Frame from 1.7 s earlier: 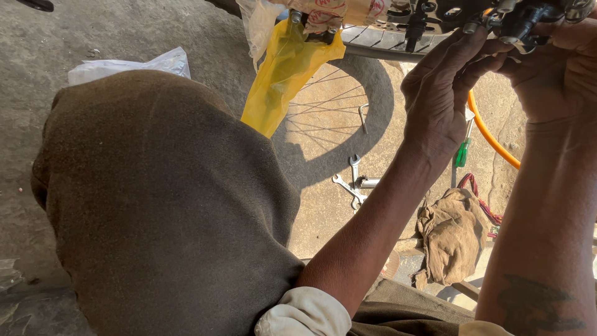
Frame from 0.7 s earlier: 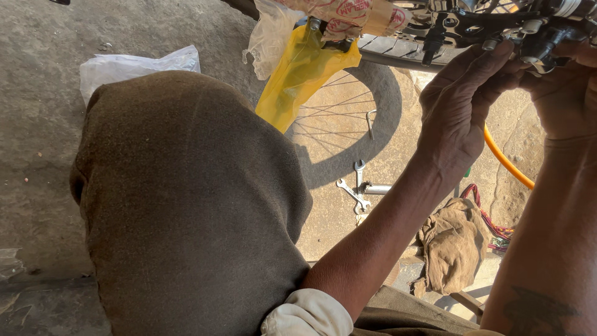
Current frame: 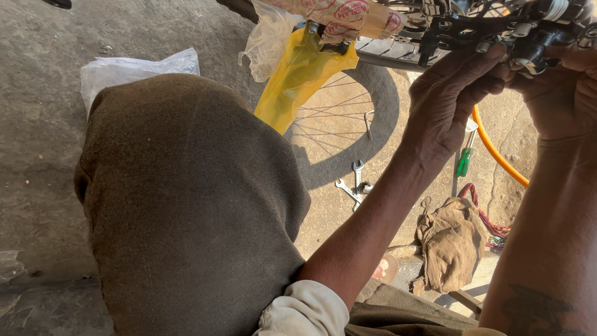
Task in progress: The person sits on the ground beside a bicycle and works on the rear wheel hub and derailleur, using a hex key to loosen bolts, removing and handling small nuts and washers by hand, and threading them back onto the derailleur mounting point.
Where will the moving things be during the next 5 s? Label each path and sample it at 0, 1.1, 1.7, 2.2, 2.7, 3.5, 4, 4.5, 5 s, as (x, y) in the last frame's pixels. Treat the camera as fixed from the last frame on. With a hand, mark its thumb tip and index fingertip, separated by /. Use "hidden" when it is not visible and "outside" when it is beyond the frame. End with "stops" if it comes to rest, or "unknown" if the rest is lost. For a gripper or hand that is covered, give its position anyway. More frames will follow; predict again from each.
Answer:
left hand: (488, 64)/(493, 59) (484, 64)/(487, 56) (485, 64)/(488, 56) (485, 65)/(489, 58) (489, 63)/(491, 57) (492, 57)/(495, 55) (493, 62)/(489, 59) (497, 59)/(487, 62) (498, 56)/(500, 55)
right hand: (558, 59)/(547, 29) (552, 56)/(541, 36) (552, 55)/(540, 38) (544, 53)/(542, 35) (549, 48)/(540, 34) (542, 44)/(540, 41) (543, 52)/(533, 38) (547, 61)/(535, 35) (545, 66)/(534, 35)

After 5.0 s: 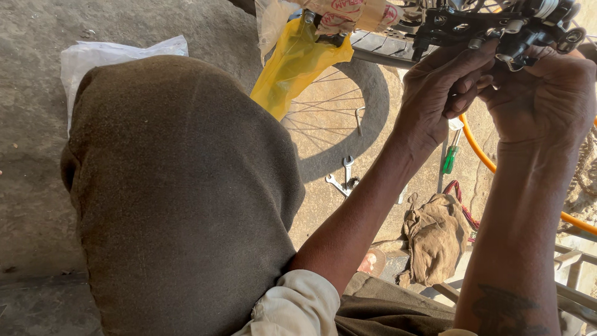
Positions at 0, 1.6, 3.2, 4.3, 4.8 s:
black disc brake caliper: (526, 35) (528, 38) hidden (536, 40) (541, 37)
left hand: (485, 54)/(486, 53) (490, 60)/(477, 63) (452, 72)/(456, 68) (476, 65)/(482, 64) (490, 60)/(491, 54)
right hand: (526, 64)/(517, 35) (530, 70)/(538, 48) (522, 64)/(519, 63) (542, 53)/(529, 36) (549, 63)/(533, 46)

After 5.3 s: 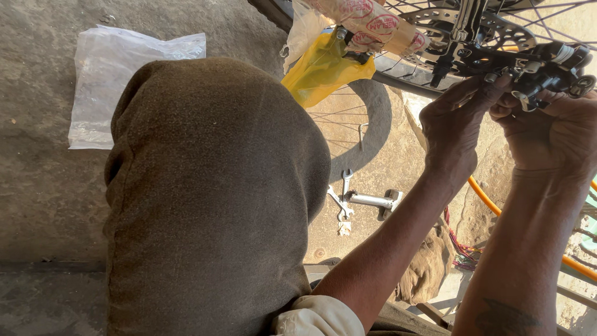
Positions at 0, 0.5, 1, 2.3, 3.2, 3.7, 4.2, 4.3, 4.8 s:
black disc brake caliper: (543, 77) (547, 77) (545, 69) (506, 48) (490, 43) stops
small silver mounting bolt: (490, 78) (493, 78) (490, 70) (455, 53) (440, 50) stops
left hand: (499, 90)/(500, 83) (502, 91)/(502, 90) (490, 78)/(493, 73) (465, 56)/(465, 49) (445, 54)/(448, 54) (444, 57)/(446, 53) (445, 55)/(442, 51) (448, 53)/(444, 49) (449, 53)/(450, 48)
right hand: (544, 96)/(537, 74) (548, 89)/(544, 67) (536, 86)/(522, 77) (495, 55)/(493, 34) (486, 53)/(482, 36) (490, 49)/(484, 32) stops

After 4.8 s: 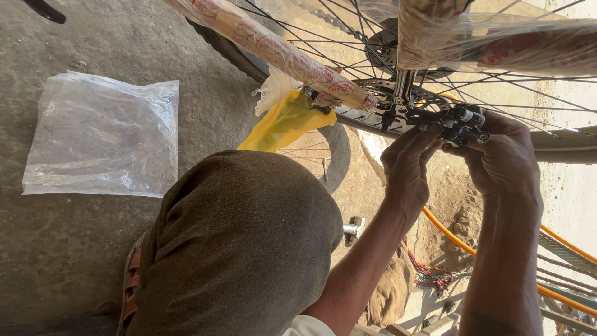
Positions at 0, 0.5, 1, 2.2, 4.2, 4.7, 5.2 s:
left hand: (432, 131)/(431, 127) (433, 132)/(430, 127) (432, 132)/(431, 127) (431, 138)/(430, 128) (411, 151)/(416, 149) (406, 148)/(412, 141) (390, 132)/(387, 125)

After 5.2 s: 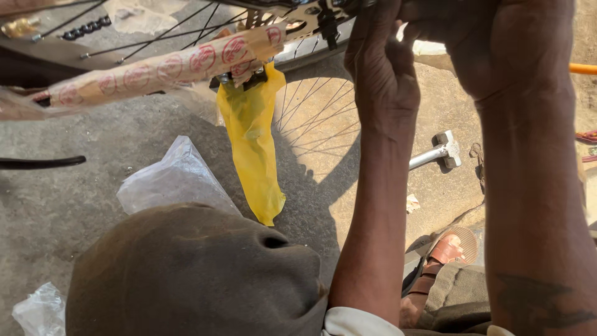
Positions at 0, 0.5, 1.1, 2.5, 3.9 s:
left hand: (393, 10)/(383, 3) outside outside (378, 38)/outside (383, 3)/outside

